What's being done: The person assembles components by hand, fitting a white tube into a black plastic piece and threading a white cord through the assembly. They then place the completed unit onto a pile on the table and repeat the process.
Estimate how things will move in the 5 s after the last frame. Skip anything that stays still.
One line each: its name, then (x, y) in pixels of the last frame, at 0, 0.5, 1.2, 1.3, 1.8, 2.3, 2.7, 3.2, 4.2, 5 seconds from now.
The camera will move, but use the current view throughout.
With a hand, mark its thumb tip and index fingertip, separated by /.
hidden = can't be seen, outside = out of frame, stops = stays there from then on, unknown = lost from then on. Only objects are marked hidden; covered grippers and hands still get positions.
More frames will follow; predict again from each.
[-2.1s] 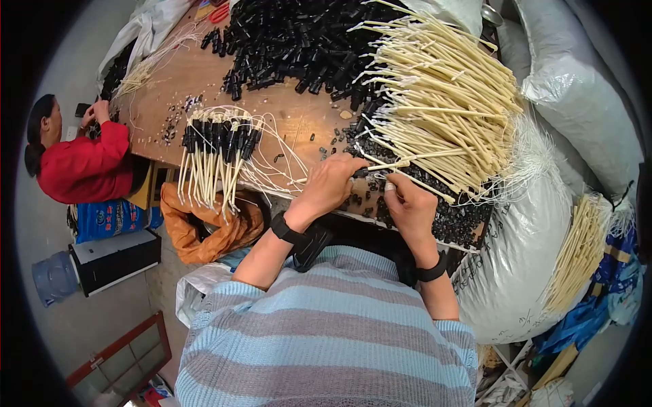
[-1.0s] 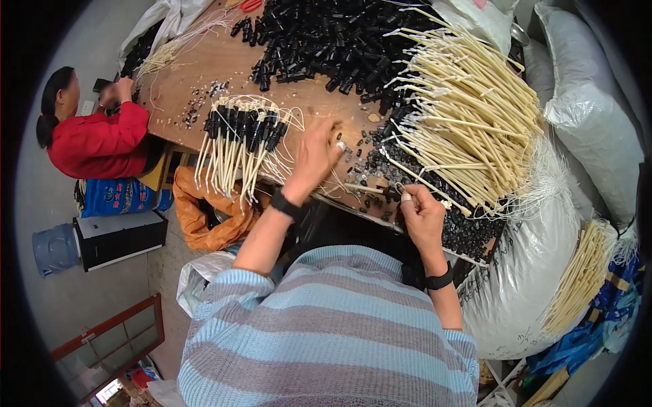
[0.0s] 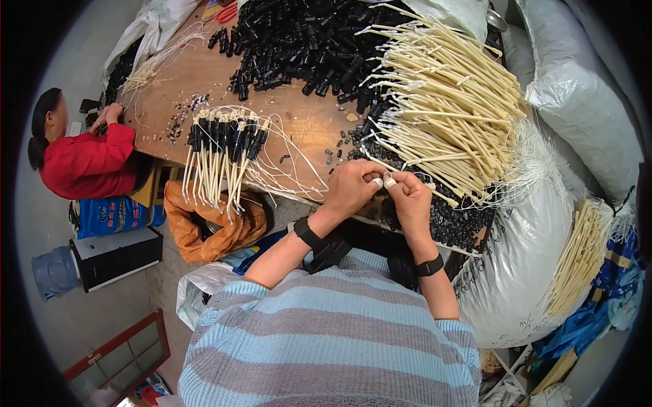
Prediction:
cream tube with black fitting and cord: (377, 191) (369, 178) (380, 212) (376, 197) (379, 185) (365, 177) (372, 185) (373, 182) (367, 205) (369, 199)
left hand: (373, 180)/(379, 170) (368, 174)/(369, 170) (369, 210)/(387, 202) (365, 203)/(380, 191) (382, 198)/(392, 184) (357, 185)/(369, 169) (360, 192)/(373, 175) (363, 188)/(374, 174) (363, 198)/(371, 196) (329, 160)/(334, 150)
right hand: (386, 178)/(385, 178) (382, 188)/(384, 185) (425, 177)/(423, 172) (424, 184)/(422, 178) (389, 201)/(388, 198) (399, 193)/(399, 188) (394, 194)/(393, 187) (392, 197)/(391, 190) (377, 203)/(373, 193) (390, 189)/(389, 191)

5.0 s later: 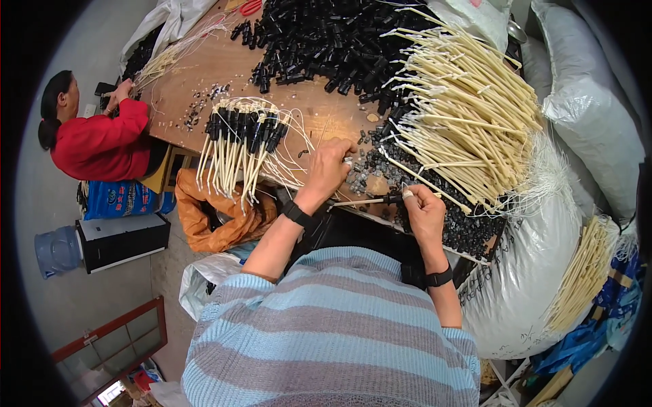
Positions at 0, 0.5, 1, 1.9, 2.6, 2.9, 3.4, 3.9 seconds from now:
cream tube with black fitting and cord: (383, 200) (391, 184) (390, 186) (397, 190) (339, 155) (262, 138) hidden hidden
cream tube with white cord: (424, 181) (424, 181) (424, 181) (424, 181) (424, 181) (424, 181) (408, 168) (402, 166)
black plastic fitting: hidden hidden hidden hidden hidden hidden (369, 114) (374, 146)
left hand: (347, 159)/(352, 149) (396, 183)/(400, 173) (386, 182)/(387, 176) (390, 195)/(397, 189) (338, 159)/(339, 148) (301, 136)/(293, 109) (358, 117)/(355, 112) (358, 156)/(379, 137)
right hand: (405, 192)/(404, 194) (401, 185)/(397, 185) (400, 188)/(401, 188) (412, 204)/(402, 183) (401, 174)/(407, 153) (389, 194)/(391, 179) (434, 191)/(437, 188) (422, 191)/(418, 180)

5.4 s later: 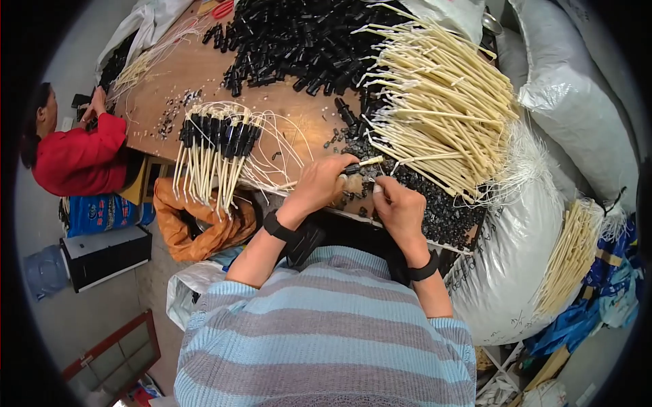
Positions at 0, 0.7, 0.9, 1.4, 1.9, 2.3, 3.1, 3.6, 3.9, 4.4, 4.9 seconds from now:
cream tube with white cord: (346, 169) (344, 189) (342, 181) (342, 177) (340, 189) (350, 179) (358, 185) (304, 182) (216, 167) hidden hidden
black plastic fitting: (350, 169) (362, 191) (359, 184) (355, 179) (364, 189) (371, 187) (379, 186) (361, 184) (248, 134) hidden hidden
black plastic fitting: (345, 111) (345, 111) (345, 111) (345, 111) (345, 111) (345, 111) (345, 111) (345, 111) (345, 111) (342, 114) (334, 148)
left hand: (341, 176)/(354, 161) (350, 195)/(371, 175) (356, 190)/(371, 166) (360, 182)/(363, 172) (331, 161)/(339, 141) (342, 160)/(344, 154) (369, 192)/(383, 177) (352, 187)/(362, 175) (249, 135)/(245, 127) (336, 124)/(349, 114) (330, 156)/(342, 137)
right hand: (374, 191)/(375, 185) (375, 191)/(370, 178) (375, 191)/(372, 181) (375, 187)/(375, 178) (375, 188)/(374, 183) (382, 175)/(381, 178) (403, 178)/(396, 171) (369, 183)/(373, 174) (374, 166)/(376, 148) (431, 173)/(431, 167) (436, 168)/(436, 157)

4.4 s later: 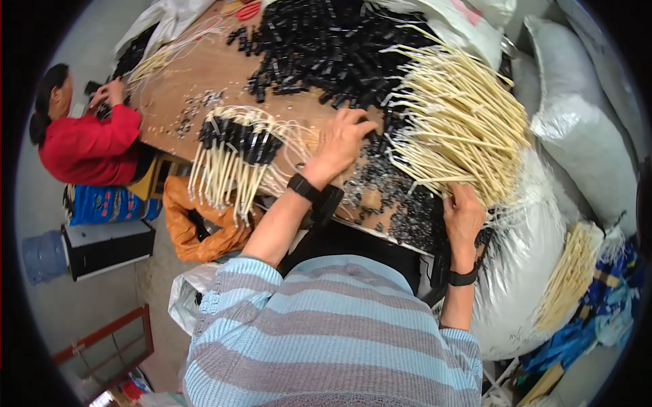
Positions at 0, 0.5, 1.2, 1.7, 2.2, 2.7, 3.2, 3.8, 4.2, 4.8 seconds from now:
black plastic fitting: (367, 130) (357, 163) (380, 190) (379, 185) (370, 183) (378, 194) (375, 197) (370, 195) (372, 208) (379, 202)
cream tube with white cord: (448, 181) (441, 185) (423, 216) (364, 187) (364, 186) (356, 193) (364, 198) (355, 193) (353, 207) (349, 192)
left hand: (359, 140)/(372, 131) (351, 170)/(364, 153) (364, 190)/(380, 185) (372, 197)/(385, 182) (364, 192)/(374, 175) (364, 198)/(383, 184) (374, 198)/(384, 184) (371, 193)/(378, 188) (369, 199)/(380, 197) (394, 192)/(406, 190)
right hand: (446, 194)/(446, 188) (452, 189)/(452, 179) (401, 201)/(403, 200) (432, 207)/(435, 208) (389, 206)/(389, 194) (392, 200)/(391, 193) (388, 201)/(386, 191) (388, 197)/(387, 187) (385, 208)/(379, 200) (403, 196)/(400, 195)

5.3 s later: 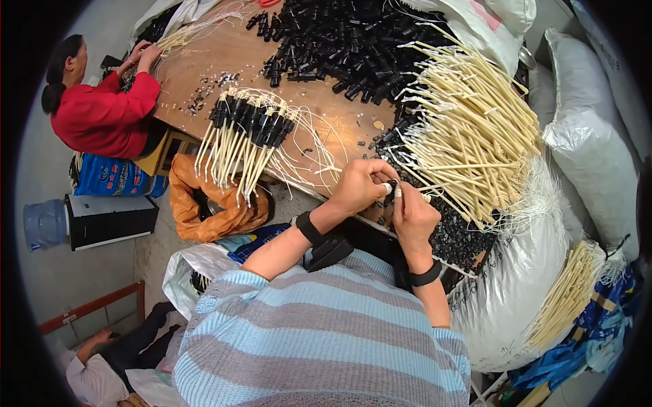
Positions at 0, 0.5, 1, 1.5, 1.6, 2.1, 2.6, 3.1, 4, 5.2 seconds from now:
black plastic fitting: (388, 190) (397, 195) (319, 151) (252, 119) hidden hidden hidden hidden hidden hidden
cream tube with white cord: (362, 182) (365, 190) (317, 179) (242, 150) hidden hidden hidden hidden hidden hidden
bundle of assembled tubes with black fittings: (243, 135) (243, 135) (243, 135) (244, 136) (246, 134) (255, 126) (232, 111) (242, 112) (237, 118) (237, 118)
left hand: (386, 186)/(394, 179) (380, 200)/(398, 186) (364, 185)/(363, 184) (255, 123)/(250, 108) (253, 122)/(245, 99) (245, 136)/(226, 97) (272, 121)/(279, 92) (293, 125)/(304, 117) (410, 166)/(425, 169) (356, 137)/(368, 127)
right hand: (400, 190)/(401, 182) (415, 196)/(413, 183) (376, 188)/(381, 185) (327, 148)/(327, 126) (294, 163)/(295, 136) (275, 153)/(299, 119) (295, 162)/(304, 155) (394, 211)/(398, 196) (469, 186)/(475, 168) (422, 201)/(422, 196)

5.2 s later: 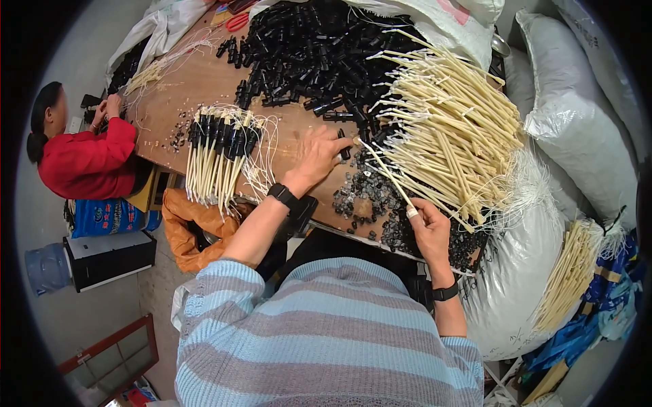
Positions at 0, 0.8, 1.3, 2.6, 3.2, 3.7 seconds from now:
cream tube with white cord: (389, 176) (351, 193) (348, 177) (358, 207) (341, 216) (333, 228)
black plastic fitting: (343, 144) (377, 198) (352, 173) (366, 207) (360, 213) (361, 221)
left hand: (337, 155)/(347, 144) (376, 204)/(379, 196) (350, 181)/(356, 173) (359, 204)/(366, 199) (358, 210)/(363, 209) (351, 198)/(361, 192)
right hand: (409, 210)/(409, 205) (392, 201)/(394, 180) (400, 205)/(402, 199) (378, 208)/(377, 202) (371, 217)/(366, 211) (372, 213)/(367, 209)

